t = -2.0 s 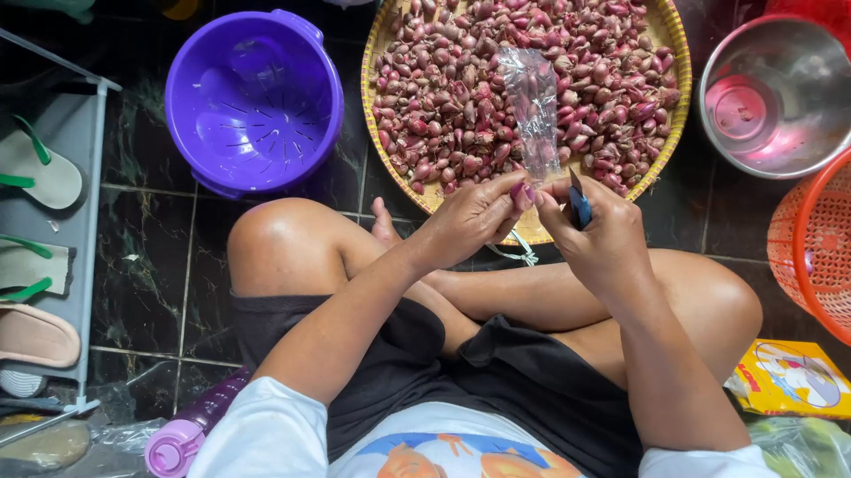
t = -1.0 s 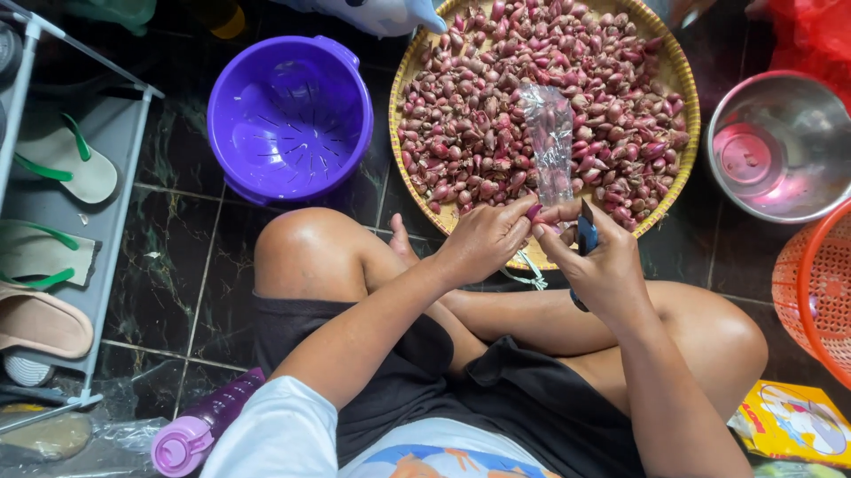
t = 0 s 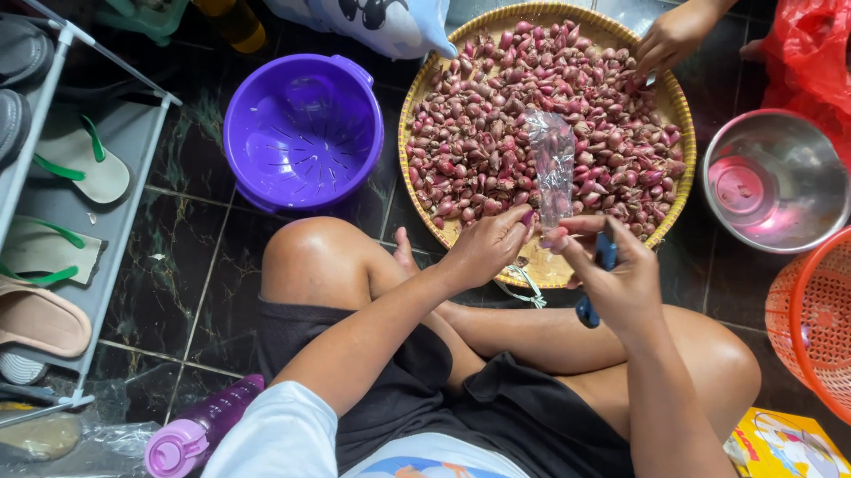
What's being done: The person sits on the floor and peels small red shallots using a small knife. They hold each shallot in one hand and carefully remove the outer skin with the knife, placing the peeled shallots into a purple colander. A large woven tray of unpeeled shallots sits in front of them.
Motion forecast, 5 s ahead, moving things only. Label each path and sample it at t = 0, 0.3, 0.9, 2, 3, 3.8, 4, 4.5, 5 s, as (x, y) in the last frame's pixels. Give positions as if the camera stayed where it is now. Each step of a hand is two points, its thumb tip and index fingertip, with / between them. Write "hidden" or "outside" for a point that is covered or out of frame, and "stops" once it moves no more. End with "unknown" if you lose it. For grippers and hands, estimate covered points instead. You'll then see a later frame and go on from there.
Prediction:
small blue-handled knife: (604, 258) (582, 252) (570, 254) (578, 261) (536, 220) (442, 190) (468, 201) (521, 223) hidden
small red shallot: (528, 219) (529, 222) (524, 207) (509, 198) (526, 194) (330, 194) stops
left hand: (522, 228)/(534, 238) (520, 226)/(531, 239) (514, 211)/(527, 221) (514, 209)/(525, 216) (517, 219)/(515, 239) (335, 157)/(351, 173) (333, 158)/(351, 175) (335, 159)/(361, 178) (345, 157)/(368, 175)
right hand: (558, 241)/(562, 223) (545, 231)/(549, 223) (533, 239)/(531, 238) (531, 243)/(525, 225) (498, 212)/(509, 196) (384, 142)/(396, 153) (432, 172)/(444, 194) (457, 200)/(469, 163) (433, 207)/(441, 182)

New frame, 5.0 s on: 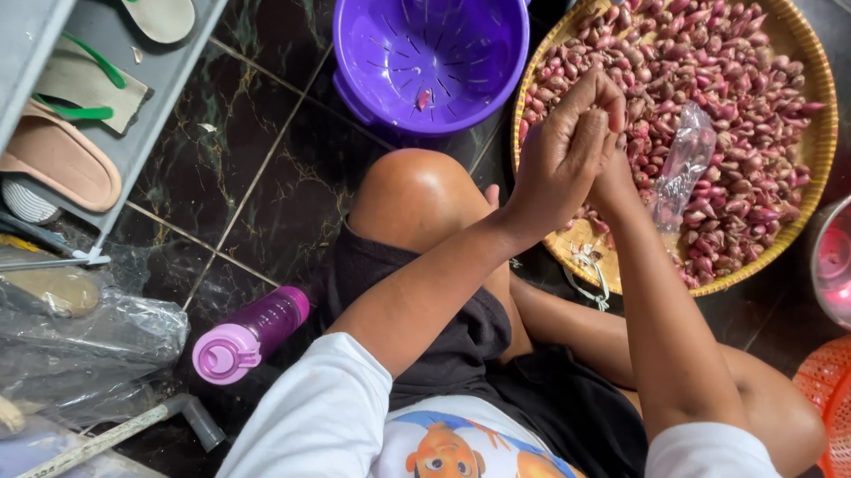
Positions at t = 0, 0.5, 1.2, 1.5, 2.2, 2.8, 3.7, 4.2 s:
small blue-handled knife: hidden hidden hidden (625, 223) (732, 278) (723, 266) (701, 285) (693, 281)
plump red shallot: hidden hidden hidden hidden (661, 247) (649, 236) stops
left hand: (604, 104)/(616, 136) (613, 112)/(620, 132) (631, 133)/(648, 140) (639, 165)/(656, 158) (653, 262)/(675, 224) (635, 241)/(688, 213) (626, 236)/(683, 209) (625, 240)/(683, 219)
right hand: (542, 170)/(559, 145) (552, 171)/(560, 163) (549, 179)/(548, 180) (598, 182)/(599, 176) (667, 261)/(688, 235) (745, 273)/(709, 223) (676, 273)/(695, 235) (673, 267)/(688, 237)

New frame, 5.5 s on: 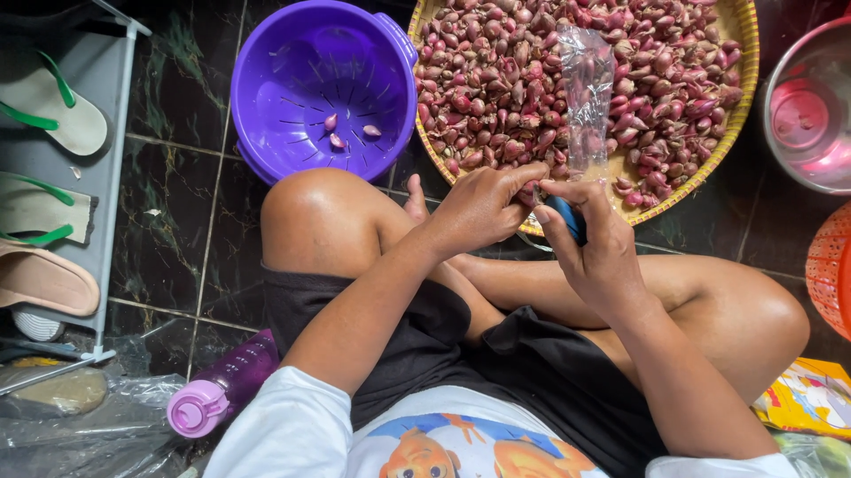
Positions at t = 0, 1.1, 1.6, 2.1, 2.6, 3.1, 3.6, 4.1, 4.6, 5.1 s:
small blue-handled knife: (564, 215) (566, 231) (567, 225) (582, 184) (591, 223) (601, 227) (600, 235) (605, 222) (625, 214) (616, 203)
plump red shallot: (528, 190) (529, 190) (531, 189) (533, 192) (536, 196) (546, 211) (534, 206) (543, 193) (548, 202) (547, 185)
left hand: (522, 203)/(562, 179) (524, 198)/(561, 165) (525, 198)/(563, 170) (529, 201)/(556, 181) (535, 208)/(572, 183) (538, 226)/(566, 198) (545, 211)/(557, 189) (543, 198)/(549, 182) (542, 209)/(555, 184) (547, 202)/(563, 180)
right hand: (543, 209)/(547, 183) (546, 230)/(549, 182) (545, 219)/(551, 187) (589, 193)/(578, 168) (544, 212)/(550, 180) (546, 220)/(555, 190) (544, 227)/(543, 200) (547, 211)/(552, 188) (566, 207)/(569, 184) (564, 190)/(570, 178)

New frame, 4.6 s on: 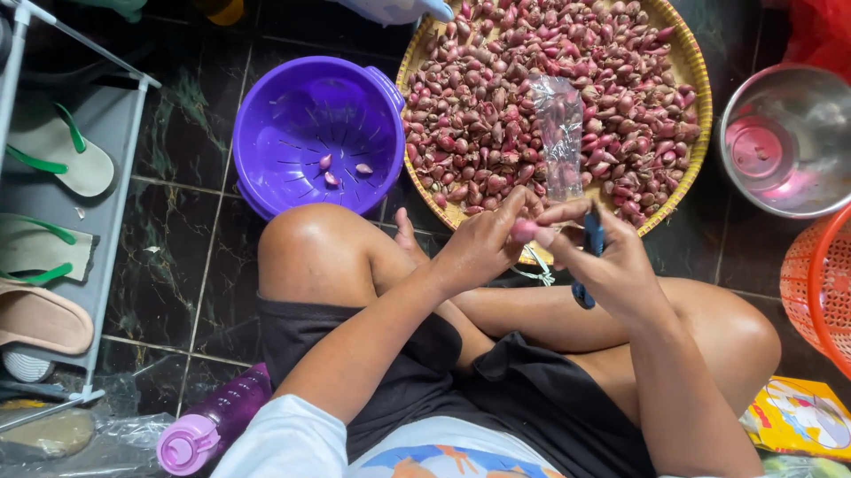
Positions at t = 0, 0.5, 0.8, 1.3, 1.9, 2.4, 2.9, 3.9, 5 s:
small blue-handled knife: (592, 239) (584, 230) (580, 233) (550, 249) (546, 246) (546, 244) (555, 211) (533, 232) (556, 245)
plump red shallot: (524, 231) (521, 215) (518, 214) (516, 217) (516, 216) (516, 215) (517, 214) (512, 206) (514, 215)
right hand: (539, 234)/(541, 214) (538, 220)/(542, 209) (533, 215)/(537, 204) (535, 242)/(526, 195) (518, 241)/(518, 211) (519, 236)/(513, 212) (562, 218)/(553, 194) (533, 230)/(533, 199) (532, 239)/(520, 212)

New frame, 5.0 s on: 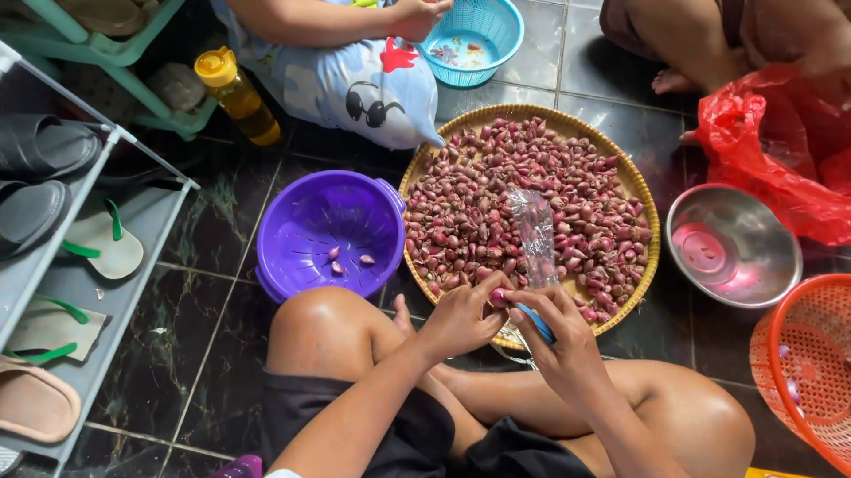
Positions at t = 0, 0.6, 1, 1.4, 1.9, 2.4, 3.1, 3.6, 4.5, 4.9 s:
small blue-handled knife: (535, 321) (535, 322) (534, 331) (532, 324) (539, 326) (540, 327) (539, 326) (535, 321) (536, 328) (559, 313)
right hand: (514, 316)/(503, 293) (530, 313)/(521, 288) (516, 319)/(514, 288) (513, 313)/(509, 288) (535, 308)/(520, 289) (515, 320)/(512, 286) (514, 322)/(511, 293) (533, 308)/(517, 293) (509, 304)/(505, 299) (530, 292)/(523, 286)

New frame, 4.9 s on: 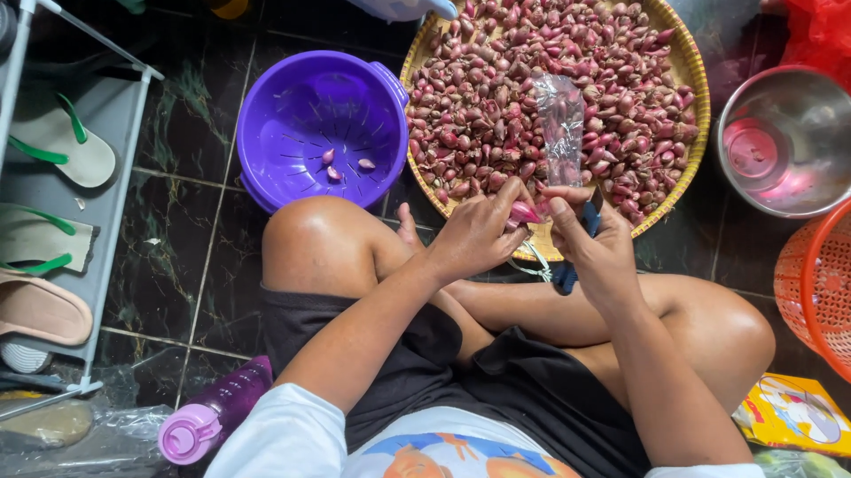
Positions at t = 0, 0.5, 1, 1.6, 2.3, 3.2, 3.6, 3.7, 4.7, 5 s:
small blue-handled knife: (585, 226) (577, 230) (577, 229) (587, 229) (580, 234) (565, 252) (560, 250) (570, 240) (586, 227) (584, 233)
plump red shallot: (523, 212) (523, 215) (518, 210) (516, 204) (521, 211) (523, 218) (522, 220) (523, 223) stops
left hand: (530, 231)/(528, 208) (527, 232)/(526, 207) (525, 225)/(523, 199) (519, 220)/(519, 200) (521, 228)/(523, 211) (524, 238)/(522, 220) (525, 239)/(523, 223) (525, 241)/(520, 225) (524, 246)/(517, 227) (525, 245)/(524, 221)
right hand: (554, 201)/(546, 194) (541, 215)/(545, 214) (532, 220)/(538, 213) (554, 219)/(551, 205) (528, 225)/(526, 203) (523, 230)/(522, 218) (530, 229)/(526, 225) (538, 221)/(536, 218) (547, 215)/(542, 203) (549, 218)/(545, 201)

